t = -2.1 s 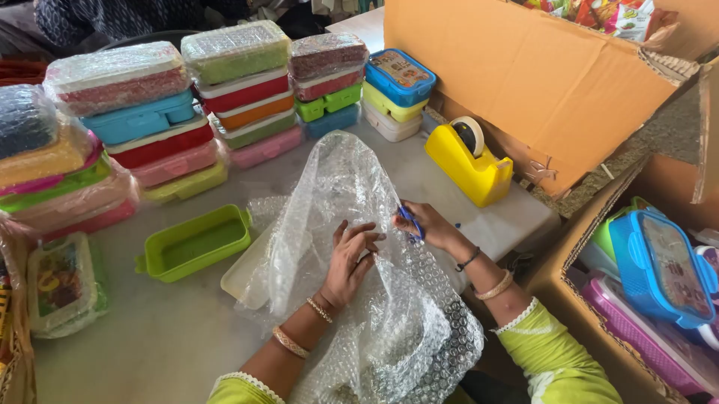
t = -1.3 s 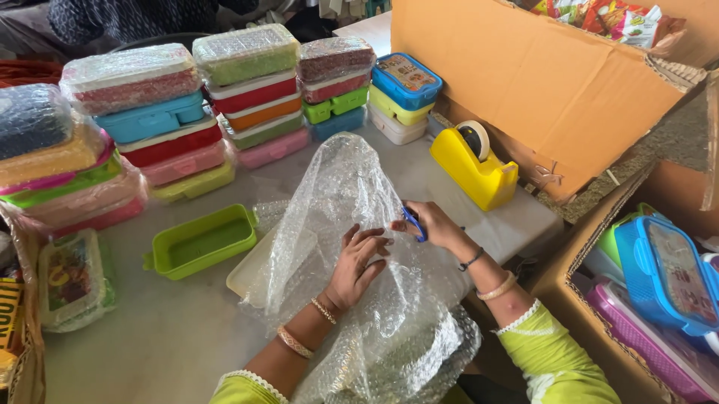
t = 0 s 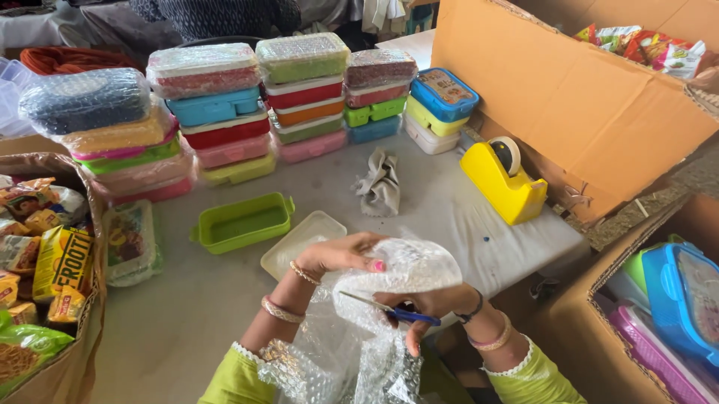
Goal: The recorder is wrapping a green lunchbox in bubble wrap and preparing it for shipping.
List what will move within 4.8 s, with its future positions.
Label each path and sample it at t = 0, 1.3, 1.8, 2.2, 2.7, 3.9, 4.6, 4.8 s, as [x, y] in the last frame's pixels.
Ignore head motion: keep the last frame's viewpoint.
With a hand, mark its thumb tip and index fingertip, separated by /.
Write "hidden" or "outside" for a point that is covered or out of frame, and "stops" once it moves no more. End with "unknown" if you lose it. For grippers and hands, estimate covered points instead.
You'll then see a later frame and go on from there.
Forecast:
blue-handled scissors: [393, 311] [405, 299] [410, 284] [420, 279] [439, 285] [442, 254] [465, 278] [452, 282]
bubble wrap sheet: [365, 314] [344, 294] [341, 280] [345, 280] [343, 273] [354, 265] [372, 284] [372, 284]
left hand: [379, 272]/[401, 243] [359, 227]/[367, 188] [320, 195]/[319, 158] [332, 211]/[314, 149] [319, 191]/[299, 155] [318, 183]/[288, 159] [323, 188]/[299, 166] [331, 190]/[308, 170]
right hand: [414, 355]/[384, 311] [409, 339]/[389, 306] [412, 318]/[397, 298] [447, 308]/[400, 291] [470, 316]/[420, 300] [450, 279]/[422, 264] [486, 311]/[448, 296] [476, 311]/[436, 300]

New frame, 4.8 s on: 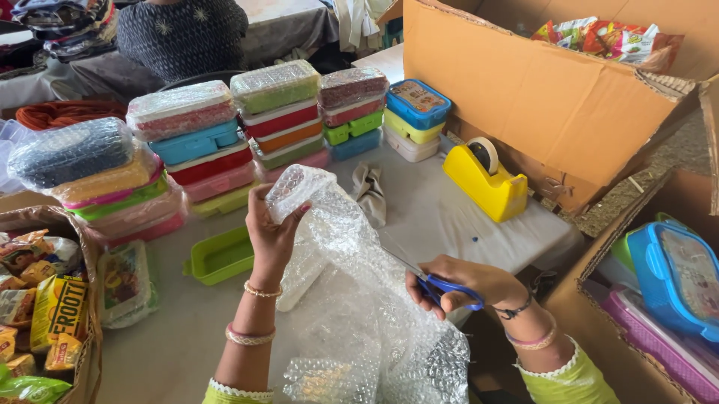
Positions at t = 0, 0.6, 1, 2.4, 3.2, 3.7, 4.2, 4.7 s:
blue-handled scissors: [431, 281] [410, 267] [404, 269] [409, 270] [408, 269] [405, 268] [414, 273] [416, 260]
left hand: [309, 205]/[285, 189] [300, 206]/[287, 195] [302, 202]/[294, 192] [312, 206]/[304, 197] [320, 212]/[319, 200] [328, 217]/[326, 203] [320, 211]/[315, 201] [330, 217]/[324, 206]
right hand: [453, 306]/[420, 300] [440, 285]/[400, 280] [409, 310]/[399, 281] [423, 313]/[407, 284] [401, 304]/[406, 276] [416, 307]/[405, 281] [438, 297]/[406, 285] [441, 287]/[409, 275]

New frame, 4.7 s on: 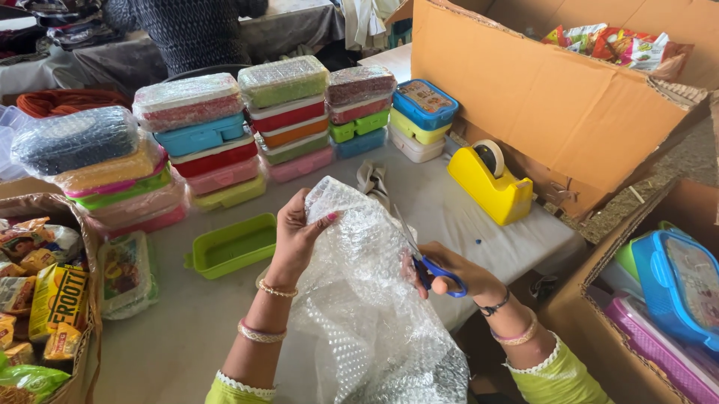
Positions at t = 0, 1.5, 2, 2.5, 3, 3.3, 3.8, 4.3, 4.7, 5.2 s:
blue-handled scissors: [421, 261] [415, 253] [431, 193] [429, 211] [422, 209] [437, 208] stops
bubble wrap sheet: [365, 297] [376, 316] [348, 289] [357, 275] [349, 260] [348, 273] [296, 194] [345, 178] [377, 190] [382, 199]
bubble wrap piece: hidden hidden hidden hidden hidden hidden hidden [227, 155] [309, 169] [263, 229]
left hand: [336, 216]/[330, 204] [369, 249]/[374, 225] [316, 197]/[308, 188] [295, 182]/[275, 181] [276, 172]/[261, 174] [277, 174]/[265, 169] [97, 199]/[51, 198] [202, 176]/[188, 174] [330, 227]/[302, 184] [257, 277]/[247, 252]
right hand: [446, 289]/[413, 277] [410, 288]/[415, 275] [409, 211]/[437, 183] [430, 218]/[428, 198] [434, 220]/[428, 198] [332, 213]/[322, 175] [379, 149]/[377, 135] [407, 148]/[392, 135] [398, 139]/[380, 134] [374, 154]/[365, 142]

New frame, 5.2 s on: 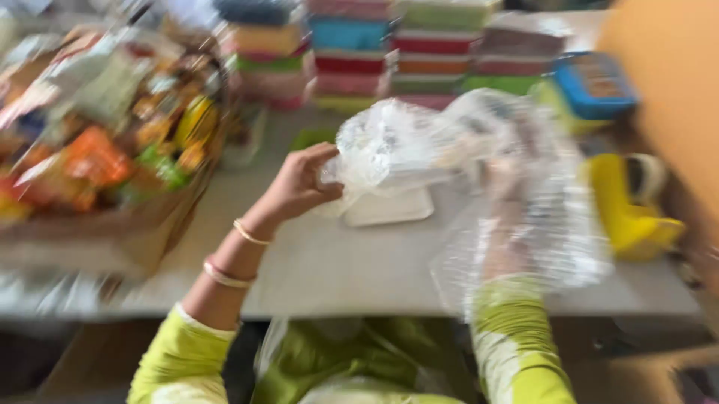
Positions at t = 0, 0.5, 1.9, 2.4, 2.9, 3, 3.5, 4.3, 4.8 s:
bubble wrap sheet: [506, 180] [676, 213] [478, 181] [477, 171] [461, 165] [445, 168] [462, 167] [434, 163] [402, 176]
bubble wrap piece: [371, 146] [275, 213] hidden hidden hidden hidden hidden hidden hidden
left hand: [344, 186]/[347, 159] [235, 239]/[248, 219] unknown
right hand: [527, 127]/[525, 109] [503, 125]/[504, 107] [525, 135]/[528, 122] [538, 135]/[532, 120] [544, 139]/[535, 132] [535, 140]/[528, 134] [549, 137]/[525, 117] [451, 156]/[479, 122] [499, 140]/[519, 111]

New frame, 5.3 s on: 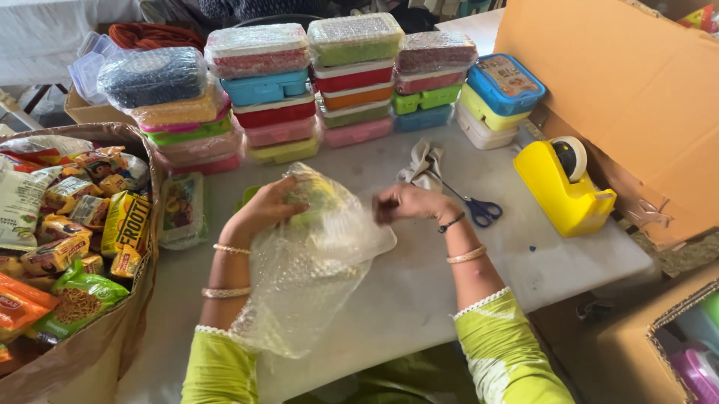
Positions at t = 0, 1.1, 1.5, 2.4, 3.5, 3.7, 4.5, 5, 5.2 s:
blue-handled scissors: [475, 206] [475, 206] [475, 206] [476, 226] [426, 281] [426, 277] [426, 269] [421, 259] [422, 258]
bubble wrap sheet: [309, 252] [308, 180] [297, 199] [317, 223] [316, 239] stops
translucent white lunchbox lid: [359, 241] [350, 245] [326, 280] stops
left hand: [306, 212]/[306, 181] [367, 226]/[361, 191] [341, 211]/[330, 209] [367, 246]/[379, 239] [384, 258]/[383, 254] [383, 259]/[382, 256] [386, 262]/[389, 252] stops
right hand: [381, 221]/[374, 214] [382, 171]/[384, 157] [366, 217]/[355, 183] [483, 239]/[478, 220] [417, 286]/[416, 294] [416, 281]/[415, 289] [413, 274]/[419, 284] [408, 262]/[417, 275] [407, 260]/[418, 273]

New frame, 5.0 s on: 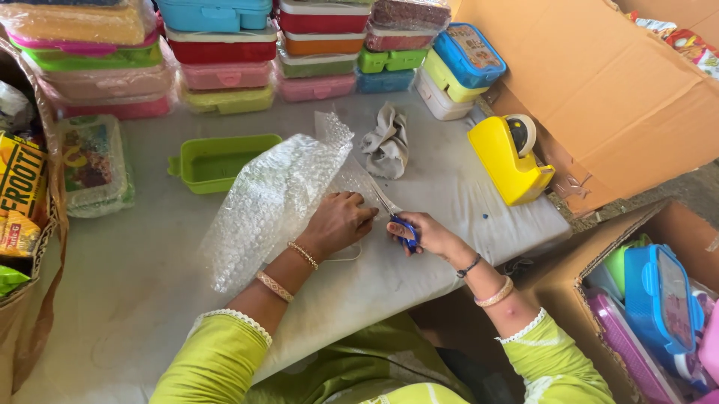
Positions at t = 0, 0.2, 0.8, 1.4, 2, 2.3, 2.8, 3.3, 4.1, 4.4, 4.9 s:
blue-handled scissors: [398, 222] [399, 221] [404, 215] [399, 204] [396, 191] [398, 195] [401, 195] [391, 180] [387, 176] [387, 171] [390, 167]
bubble wrap sheet: [286, 202] [291, 199] [295, 204] [295, 202] [300, 200] [303, 201] [292, 209] [287, 197] stops
left hand: [368, 224]/[373, 215] [369, 224]/[375, 214] [374, 228]/[385, 215] [378, 233]/[386, 225] [383, 237]/[391, 230] [384, 237]/[393, 230] [387, 246]/[399, 236] [361, 199]/[325, 148] stops
right hand: [390, 224]/[394, 238] [390, 223]/[395, 236] [389, 210]/[394, 227] [387, 198]/[395, 213] [381, 185]/[393, 200] [379, 185]/[389, 196] [389, 181]/[383, 185] [370, 180]/[375, 187] [370, 180]/[385, 184] [370, 162]/[379, 174] [372, 161]/[384, 177]

